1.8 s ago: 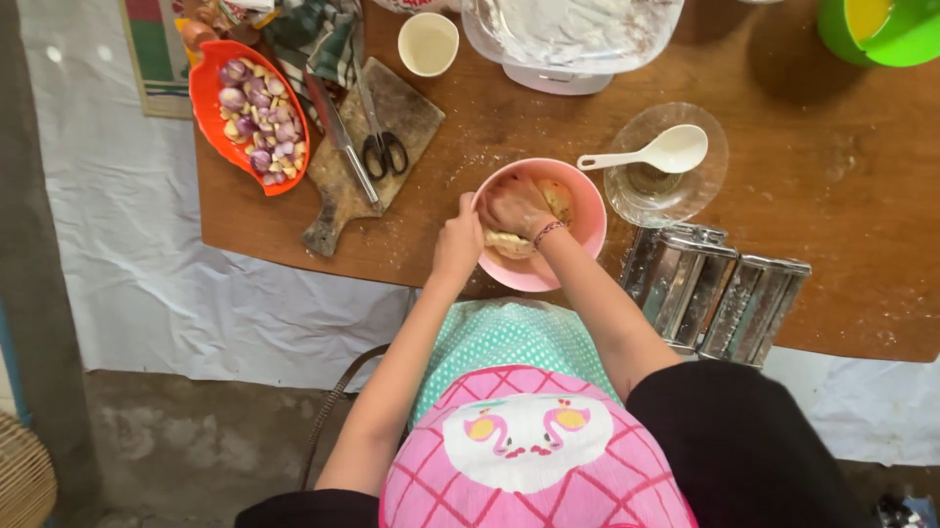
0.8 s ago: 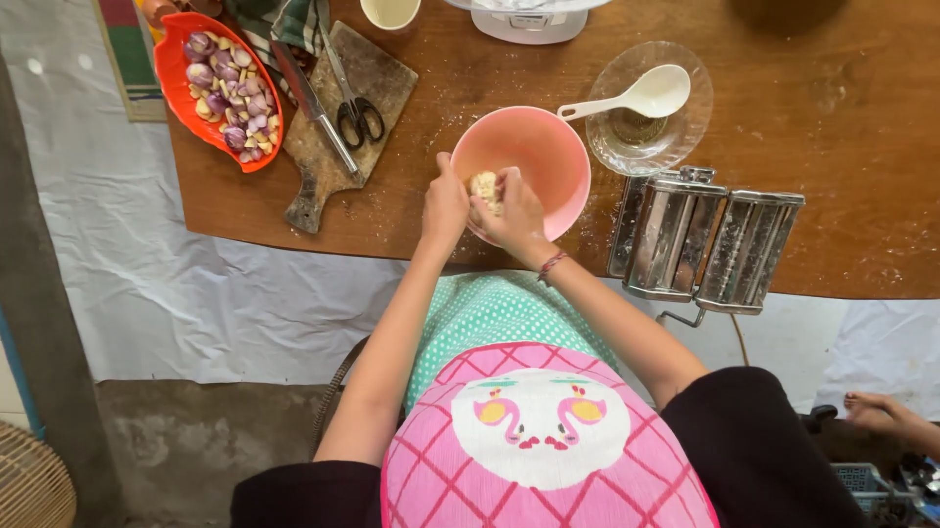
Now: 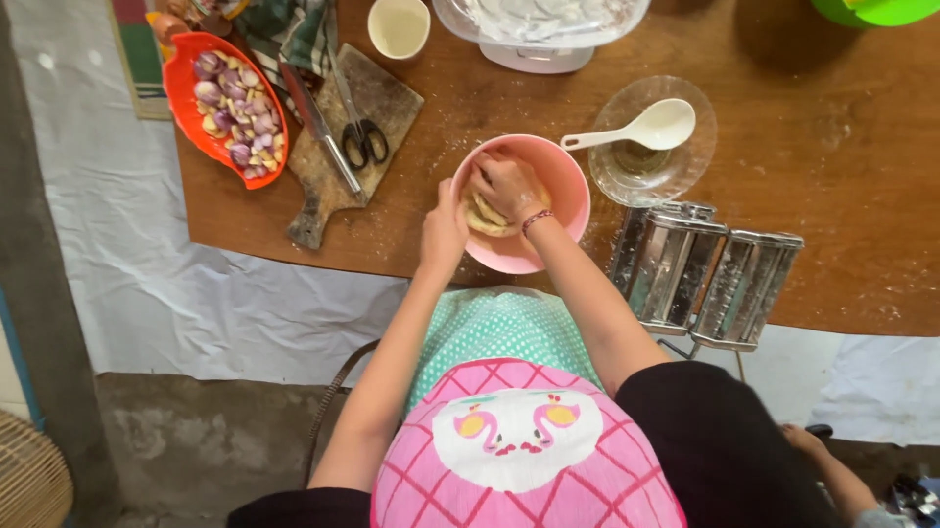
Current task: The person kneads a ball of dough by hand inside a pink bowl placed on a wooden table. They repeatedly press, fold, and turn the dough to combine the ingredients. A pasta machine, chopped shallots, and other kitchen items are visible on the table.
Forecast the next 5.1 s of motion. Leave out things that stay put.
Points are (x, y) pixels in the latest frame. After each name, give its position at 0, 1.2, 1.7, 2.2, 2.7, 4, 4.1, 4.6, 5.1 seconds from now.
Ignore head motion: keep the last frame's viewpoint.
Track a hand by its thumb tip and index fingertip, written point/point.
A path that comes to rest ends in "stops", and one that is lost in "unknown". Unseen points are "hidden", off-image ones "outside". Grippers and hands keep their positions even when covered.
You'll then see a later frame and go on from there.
ball of pale dough: (499, 208) (514, 234) (506, 227) (523, 235) (530, 222) (506, 234) (508, 230) (517, 215) (512, 233)
pink mixing bowl: (521, 204) (529, 221) stops
right hand: (471, 170)/(475, 164) (471, 215)/(480, 209) (492, 186)/(500, 193) (510, 234)/(530, 231) (474, 231)/(487, 216) (482, 225)/(500, 208) (479, 215)/(497, 198) (514, 179)/(526, 184) (514, 255)/(529, 249)

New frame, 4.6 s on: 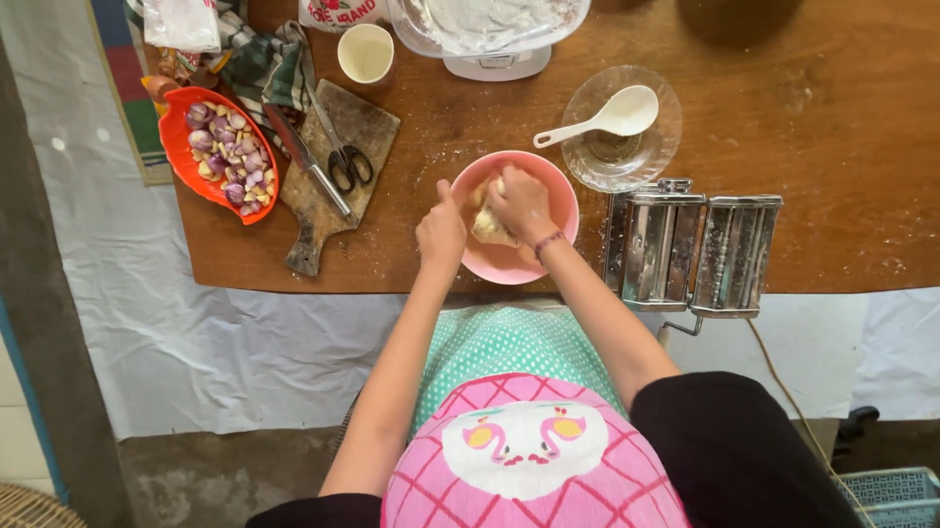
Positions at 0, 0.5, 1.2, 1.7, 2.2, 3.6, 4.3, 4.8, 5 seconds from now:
ball of pale dough: (496, 217) (493, 233) (496, 228) (515, 217) (511, 210) (504, 215) (522, 221) (502, 207) (502, 230)
right hand: (489, 183)/(501, 187) (497, 254)/(511, 246) (493, 187)/(494, 196) (495, 239)/(496, 218) (465, 200)/(482, 203) (503, 169)/(506, 187) (466, 230)/(481, 219) (503, 174)/(507, 183) (503, 232)/(522, 233)

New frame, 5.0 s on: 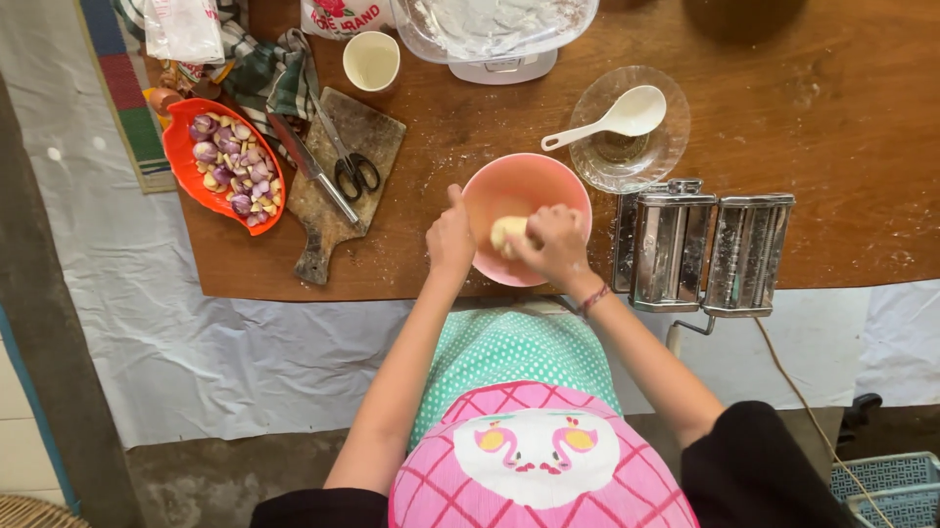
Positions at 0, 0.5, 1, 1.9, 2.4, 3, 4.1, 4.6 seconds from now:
ball of pale dough: (513, 236) (517, 223) (517, 234) (514, 193) (501, 192) (485, 228) (489, 218) (484, 209)
pink mixing bowl: (526, 220) (527, 220) (527, 218) (505, 181) (504, 189) stops
left hand: (461, 225)/(456, 196) (463, 223)/(455, 195) (462, 225)/(457, 197) (443, 198)/(431, 167) (445, 198)/(432, 171) (443, 195)/(433, 170) stops
right hand: (514, 238)/(533, 239) (465, 221)/(482, 216) (524, 222)/(532, 227) (514, 197)/(522, 187) (465, 202)/(476, 186) (481, 234)/(507, 223) (498, 236)/(507, 205) (454, 193)/(475, 181)

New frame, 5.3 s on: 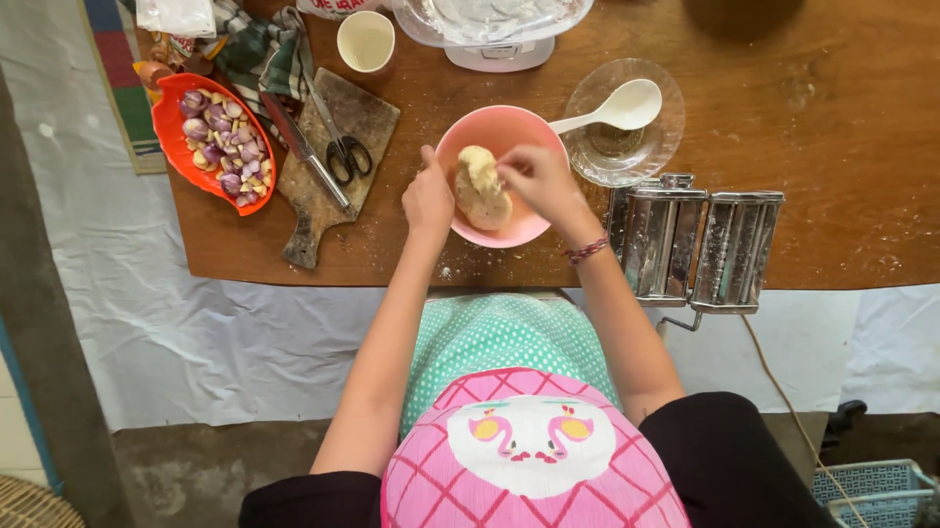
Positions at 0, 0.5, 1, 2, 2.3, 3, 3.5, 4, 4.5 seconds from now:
ball of pale dough: (482, 188) (476, 174) (488, 172) (468, 187) (495, 159) (496, 197) (485, 197) (496, 197) (501, 192)
right hand: (493, 172)/(493, 167) (483, 217)/(472, 153) (485, 182)/(495, 163) (475, 212)/(464, 170) (496, 155)/(503, 143) (493, 179)/(503, 140) (473, 185)/(486, 170) (470, 184)/(507, 145) (489, 170)/(495, 160)

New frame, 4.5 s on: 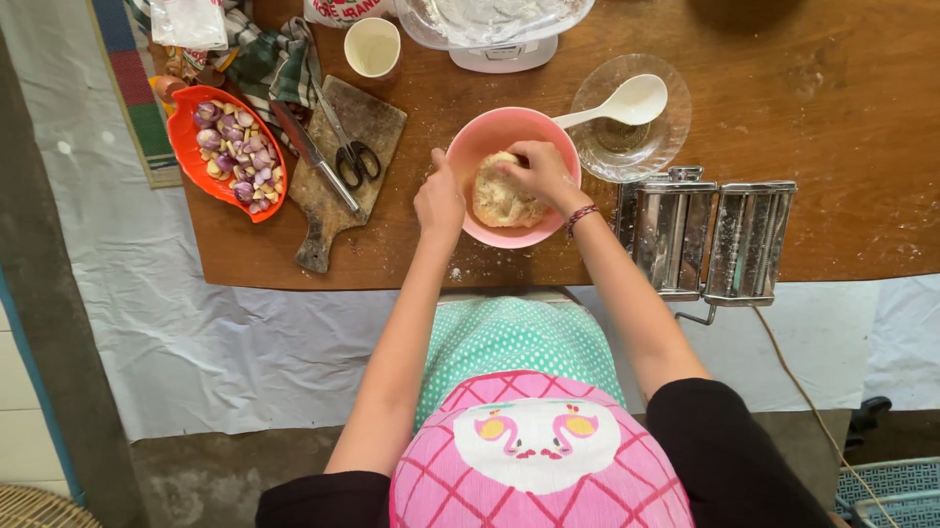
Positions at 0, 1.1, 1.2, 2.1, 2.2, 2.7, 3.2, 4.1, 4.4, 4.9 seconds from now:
ball of pale dough: (508, 191) (506, 199) (504, 198) (507, 198) (508, 200) (504, 203) (502, 199) (504, 210) stops
right hand: (495, 170)/(501, 160) (505, 202)/(509, 189) (504, 210)/(508, 171) (491, 164)/(483, 168) (492, 160)/(484, 173) (488, 212)/(498, 177) (498, 180)/(497, 170) (495, 202)/(489, 190) (492, 200)/(492, 192) (499, 184)/(497, 187)

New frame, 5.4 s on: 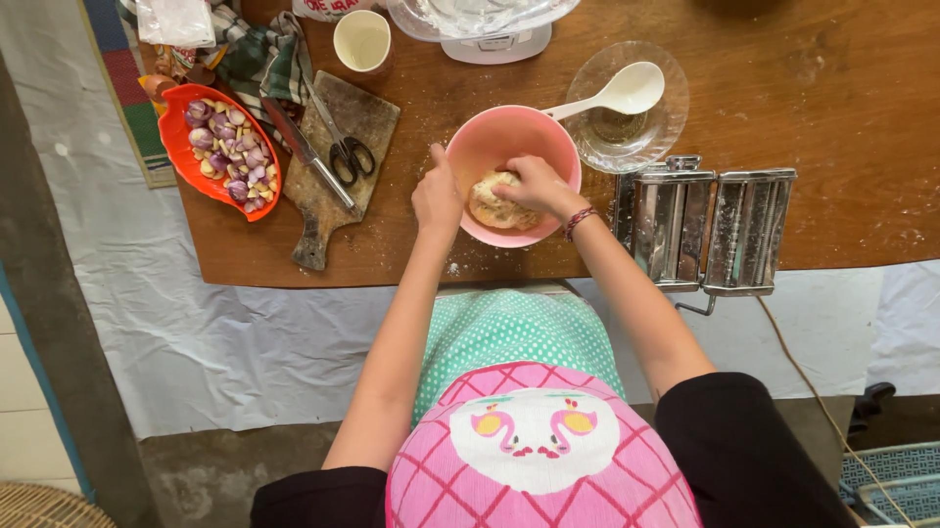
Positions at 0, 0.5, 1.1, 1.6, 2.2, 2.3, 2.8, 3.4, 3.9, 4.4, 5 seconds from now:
ball of pale dough: (504, 201) (503, 197) (510, 176) (519, 191) (503, 187) (497, 194) (507, 203) (488, 186) (501, 201) (499, 175) (495, 180)
right hand: (491, 192)/(500, 177) (506, 172)/(507, 175) (515, 204)/(517, 169) (479, 208)/(483, 172) (466, 153)/(480, 161) (471, 163)/(486, 169) (484, 215)/(494, 203) (473, 144)/(483, 158) (489, 240)/(475, 182) (465, 184)/(475, 174) (499, 204)/(497, 183)

